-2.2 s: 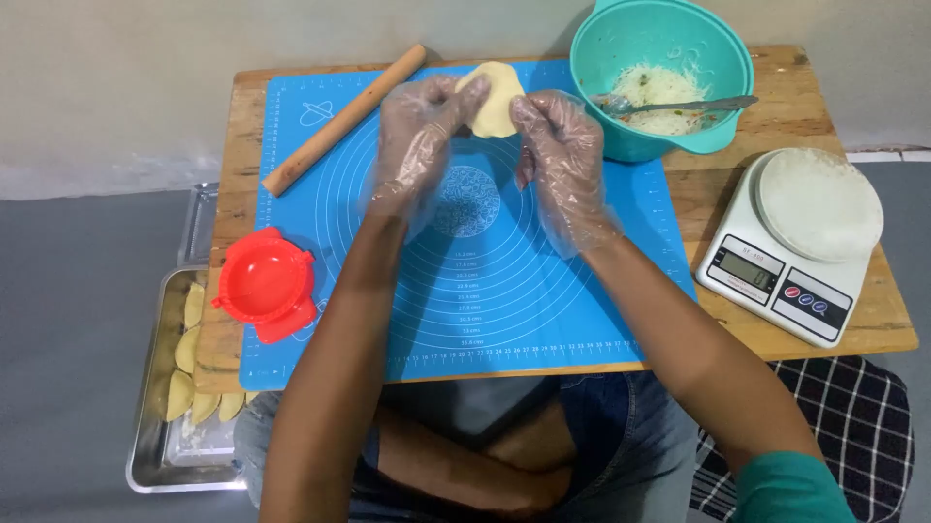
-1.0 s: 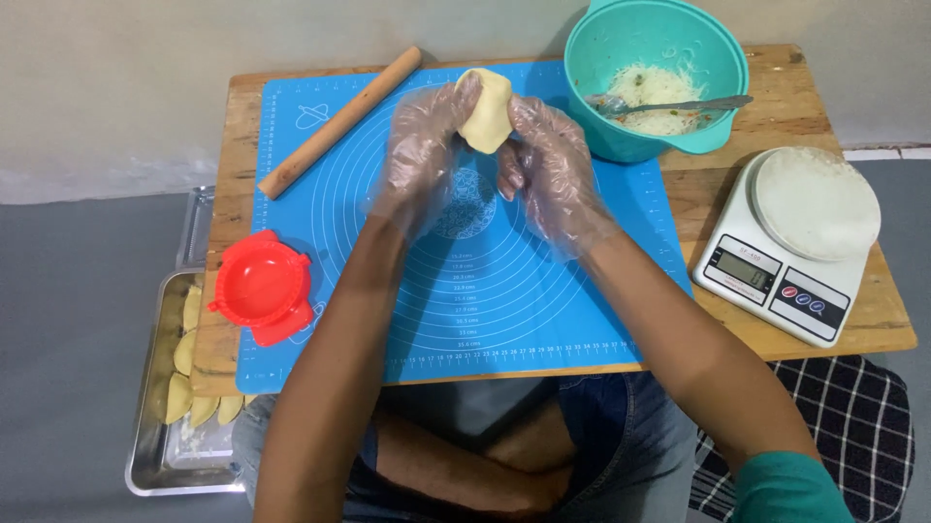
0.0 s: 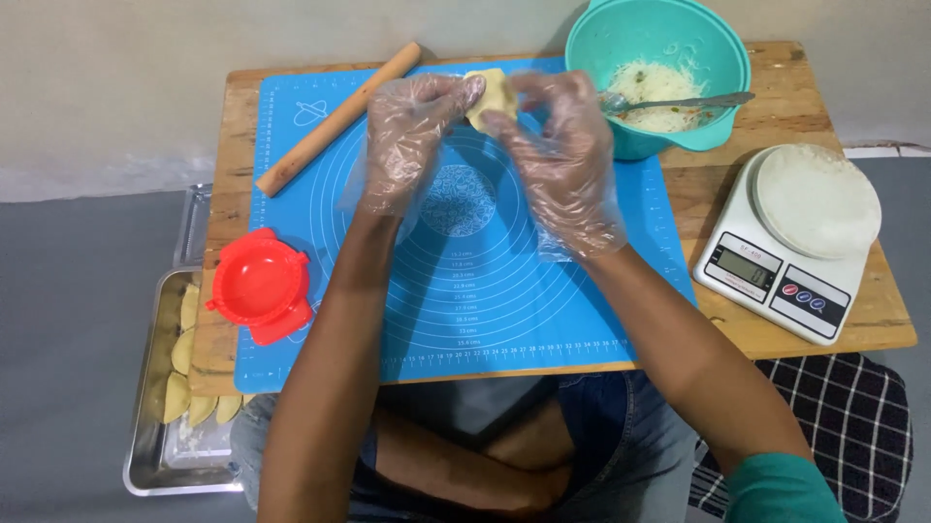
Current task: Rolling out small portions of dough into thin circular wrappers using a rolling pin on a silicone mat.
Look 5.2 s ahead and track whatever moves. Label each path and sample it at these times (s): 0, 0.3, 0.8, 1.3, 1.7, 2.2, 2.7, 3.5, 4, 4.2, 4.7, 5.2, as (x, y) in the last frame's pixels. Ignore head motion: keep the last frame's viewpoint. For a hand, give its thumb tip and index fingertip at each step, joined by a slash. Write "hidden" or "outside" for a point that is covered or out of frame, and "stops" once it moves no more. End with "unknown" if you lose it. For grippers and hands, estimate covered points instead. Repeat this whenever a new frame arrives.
left hand: (475, 88)/(474, 91) (473, 85)/(481, 101) (478, 93)/(471, 84) (483, 106)/(489, 76) (488, 107)/(498, 78) (477, 92)/(488, 78) (479, 98)/(490, 80) (492, 111)/(488, 80) (510, 126)/(492, 78) (510, 128)/(495, 68) (488, 97)/(488, 77) (506, 105)/(502, 76)
right hand: (483, 118)/(509, 83) (488, 120)/(504, 91) (492, 118)/(506, 95) (482, 134)/(504, 90) (496, 122)/(519, 82) (499, 112)/(531, 73) (497, 121)/(519, 88) (489, 126)/(499, 107) (485, 126)/(507, 89) (488, 123)/(506, 81) (508, 111)/(513, 85) (535, 90)/(522, 84)

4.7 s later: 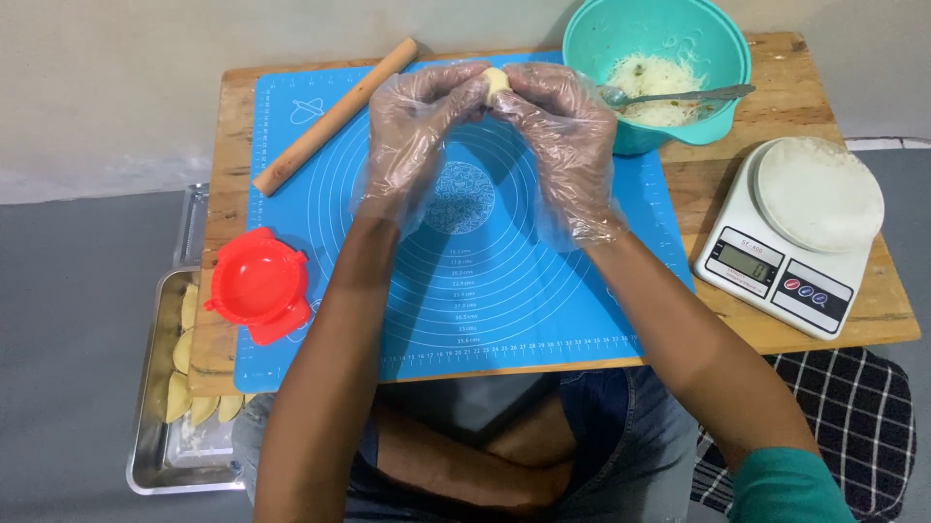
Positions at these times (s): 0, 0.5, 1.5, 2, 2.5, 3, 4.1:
small pale dough piece: (495, 84) (500, 87) (502, 99) (499, 100) (497, 109) (485, 99) (502, 95)
left hand: (483, 92)/(483, 72) (502, 100)/(497, 71) (485, 88)/(490, 81) (482, 84)/(497, 87) (492, 99)/(479, 106) (475, 88)/(476, 68) (486, 87)/(489, 81)
right hand: (504, 106)/(508, 80) (530, 85)/(518, 79) (528, 94)/(519, 86) (519, 95)/(527, 80) (477, 125)/(496, 66) (476, 116)/(490, 76) (500, 116)/(518, 72)

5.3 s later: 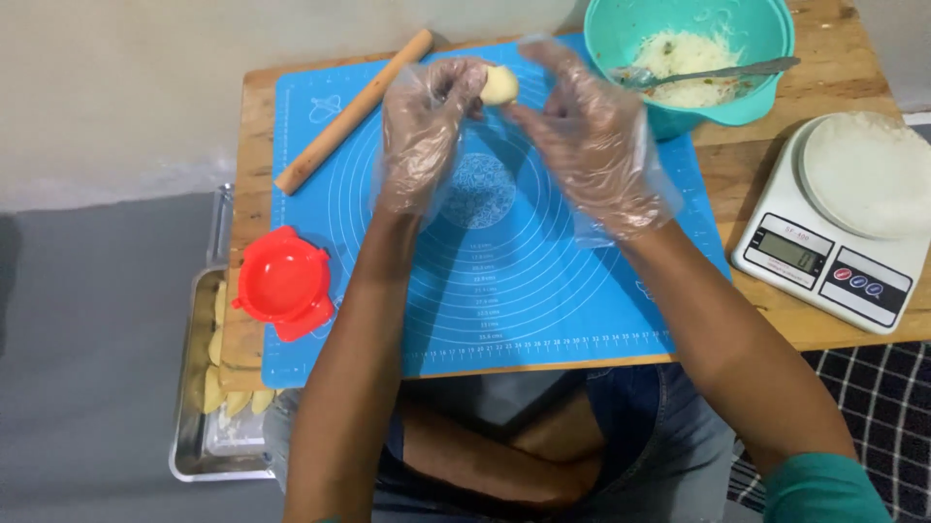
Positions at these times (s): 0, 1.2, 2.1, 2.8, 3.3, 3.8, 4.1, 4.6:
left hand: (483, 75)/(491, 73) (486, 68)/(499, 67) (491, 80)/(494, 63) (481, 81)/(488, 74) (488, 86)/(490, 74) (491, 77)/(503, 94) (484, 82)/(492, 102) (475, 85)/(479, 81)
right hand: (504, 107)/(524, 46) (493, 96)/(505, 57) (491, 103)/(511, 73) (481, 124)/(504, 68) (492, 118)/(511, 62) (492, 119)/(517, 66) (485, 121)/(499, 80) (478, 121)/(497, 48)

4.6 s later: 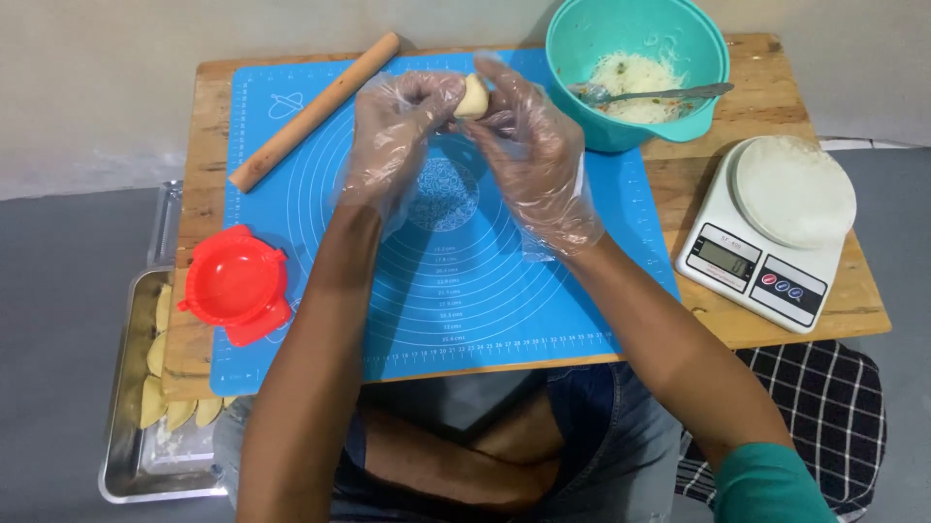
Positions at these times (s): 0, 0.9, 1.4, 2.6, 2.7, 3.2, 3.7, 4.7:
small pale dough piece: (471, 97) (486, 93) (480, 95) (468, 118) stops
left hand: (459, 94)/(461, 91) (465, 83)/(473, 103) (460, 82)/(469, 96) (466, 98)/(476, 108) (467, 98)/(476, 100) (456, 103)/(463, 105) (461, 101)/(466, 99) (455, 103)/(460, 98)
right hand: (461, 128)/(482, 59) (475, 116)/(493, 73) (474, 123)/(486, 78) (467, 132)/(476, 102) (469, 131)/(480, 101) (464, 138)/(470, 83) (465, 127)/(482, 84) (462, 138)/(473, 83)

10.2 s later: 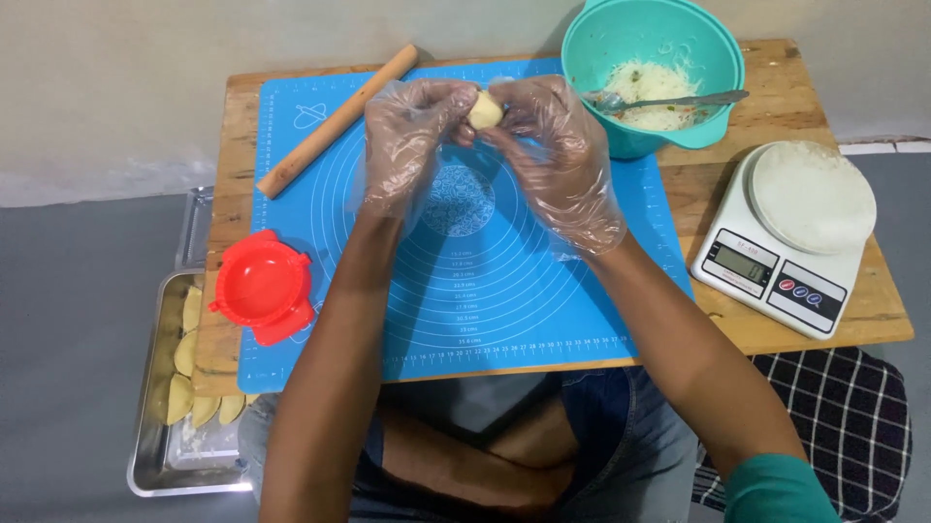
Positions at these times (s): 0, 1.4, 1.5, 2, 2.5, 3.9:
small pale dough piece: (484, 110) (491, 121) (491, 117) (491, 119) (490, 130) (464, 201)
left hand: (470, 98)/(469, 88) (478, 111)/(484, 117) (491, 132)/(485, 122) (503, 146)/(495, 114) (494, 150)/(489, 124) (460, 92)/(429, 51)
right hand: (481, 133)/(492, 87) (478, 140)/(486, 97) (477, 137)/(492, 101) (475, 136)/(501, 106) (470, 153)/(490, 117) (468, 216)/(456, 196)

